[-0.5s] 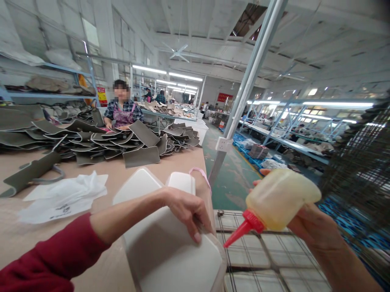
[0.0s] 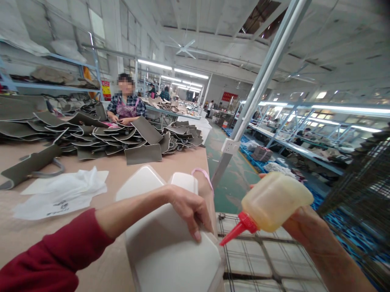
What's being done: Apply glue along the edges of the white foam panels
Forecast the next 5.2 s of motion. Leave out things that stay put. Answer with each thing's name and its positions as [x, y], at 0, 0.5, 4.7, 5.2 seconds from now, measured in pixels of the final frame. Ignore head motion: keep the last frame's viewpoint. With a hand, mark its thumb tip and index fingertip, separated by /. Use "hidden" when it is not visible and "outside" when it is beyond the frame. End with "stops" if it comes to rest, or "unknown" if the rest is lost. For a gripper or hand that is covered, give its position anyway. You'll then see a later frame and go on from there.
glue squeeze bottle with red nozzle: [273, 203] [259, 196] hidden hidden
white foam panel: [172, 251] [174, 243] [147, 236] [155, 237]
left hand: [196, 253]/[211, 248] [194, 243]/[211, 245] [180, 194]/[181, 197] [181, 188]/[185, 185]
right hand: [294, 209]/[265, 177] [274, 196]/[253, 172] unknown

